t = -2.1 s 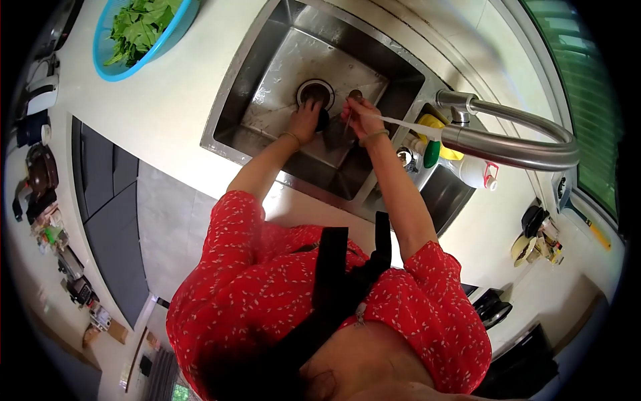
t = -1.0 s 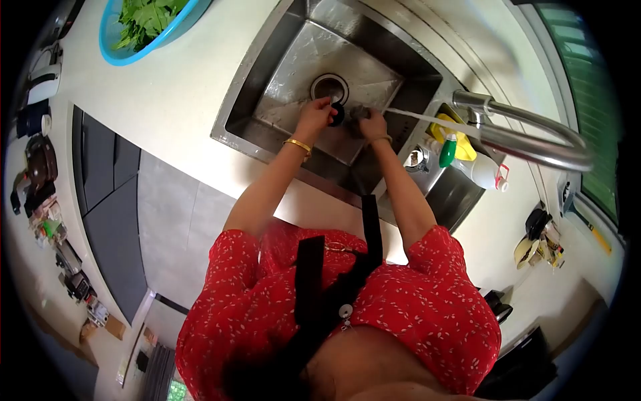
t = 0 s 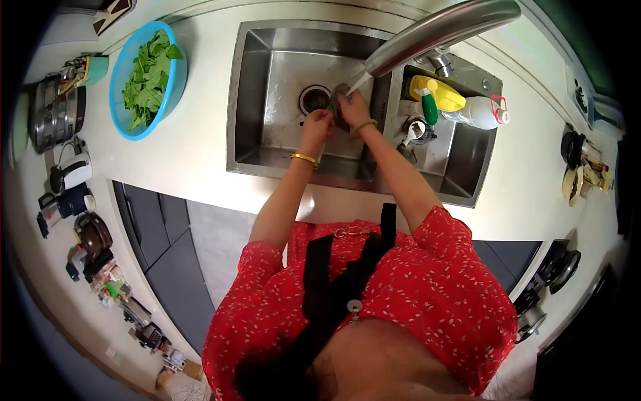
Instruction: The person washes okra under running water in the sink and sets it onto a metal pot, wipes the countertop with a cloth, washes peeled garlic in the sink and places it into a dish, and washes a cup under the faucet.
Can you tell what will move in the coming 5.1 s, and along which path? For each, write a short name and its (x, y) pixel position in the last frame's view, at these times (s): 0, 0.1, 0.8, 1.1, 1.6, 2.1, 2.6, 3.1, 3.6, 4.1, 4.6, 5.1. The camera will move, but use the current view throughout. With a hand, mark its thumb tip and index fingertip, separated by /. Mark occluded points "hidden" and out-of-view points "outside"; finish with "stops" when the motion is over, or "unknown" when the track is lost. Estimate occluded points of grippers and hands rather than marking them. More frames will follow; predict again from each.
black mug: (317, 118) (317, 118) (317, 118) (317, 118) (317, 118) (321, 116) (344, 101) (364, 95) (341, 98) (324, 108) (331, 121) (318, 115)
small metal spoon: hidden hidden hidden hidden (295, 79) (306, 113) (290, 121) (325, 131) (330, 146) (334, 161) (325, 162) (316, 163)
dark gray dishcloth: (340, 105) (342, 110) (338, 109) (348, 103) (346, 130) (352, 126) (345, 136) (345, 146) stops
light gray scrubbing cloth: hidden hidden hidden hidden hidden hidden hidden hidden (418, 156) (331, 99) (341, 103) (333, 109)
left hand: (331, 113)/(334, 116) (324, 111)/(328, 116) (329, 90)/(335, 90) (344, 84)/(347, 84) (300, 83)/(300, 86) (313, 119)/(306, 116) (336, 102)/(323, 101) (352, 89)/(344, 94) (315, 91)/(319, 102) (317, 103)/(323, 109) (330, 126)/(315, 120) (305, 106)/(315, 115)
right hand: (339, 96)/(345, 91) (341, 96)/(341, 96) (339, 96)/(342, 92) (344, 95)/(344, 89) (339, 129)/(345, 123) (344, 121)/(350, 115) (345, 139)/(351, 130) (405, 164)/(404, 162) (421, 156)/(425, 152) (334, 98)/(335, 84) (338, 108)/(341, 100) (339, 110)/(343, 101)

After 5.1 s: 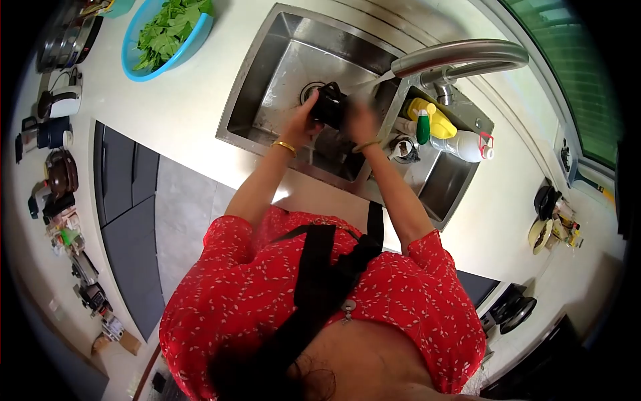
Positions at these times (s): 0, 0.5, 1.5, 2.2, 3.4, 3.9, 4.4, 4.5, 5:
black mug: (330, 105) (326, 101) (331, 95) (334, 94) (346, 111) (331, 119) (332, 118) (339, 119) (364, 98)
small metal spoon: (311, 151) (320, 150) hidden (319, 125) (339, 148) (329, 160) hidden hidden hidden
light gray scrubbing cloth: (343, 106) (337, 108) hidden (356, 100) (381, 121) (370, 122) (390, 168) stops
left hand: (318, 95)/(324, 106) (316, 89)/(321, 105) (317, 81)/(331, 86) (316, 72)/(323, 76) (316, 93)/(325, 107) (304, 104)/(313, 117) (322, 98)/(310, 95) (329, 94)/(318, 97) (332, 83)/(343, 100)
right hand: (345, 110)/(351, 102) (339, 118)/(336, 107) (347, 101)/(339, 93) (344, 96)/(341, 95) (345, 107)/(343, 103) (334, 106)/(337, 89) (347, 114)/(345, 86) (350, 115)/(342, 90) (369, 96)/(377, 101)

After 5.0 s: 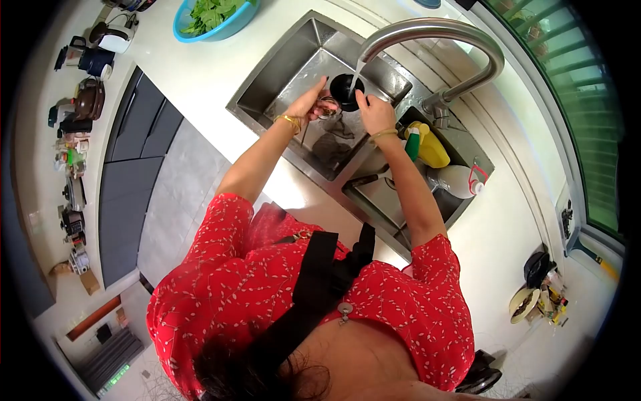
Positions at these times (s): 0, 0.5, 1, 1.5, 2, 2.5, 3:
black mug: (347, 91) (354, 97) (353, 89) (360, 84) (353, 93) (342, 96) (340, 117)
small metal spoon: hidden hidden (332, 133) (340, 142) (338, 141) (334, 149) hidden
left hand: (326, 77)/(335, 97) (347, 87)/(343, 90) (328, 88)/(334, 94) (337, 75)/(354, 96) (336, 77)/(357, 94) (323, 87)/(348, 102) (334, 112)/(327, 99)
right hand: (356, 95)/(366, 105) (354, 107)/(365, 114) (355, 109)/(363, 110) (358, 108)/(364, 108) (443, 123)/(456, 124) (401, 119)/(419, 109) (352, 117)/(350, 108)

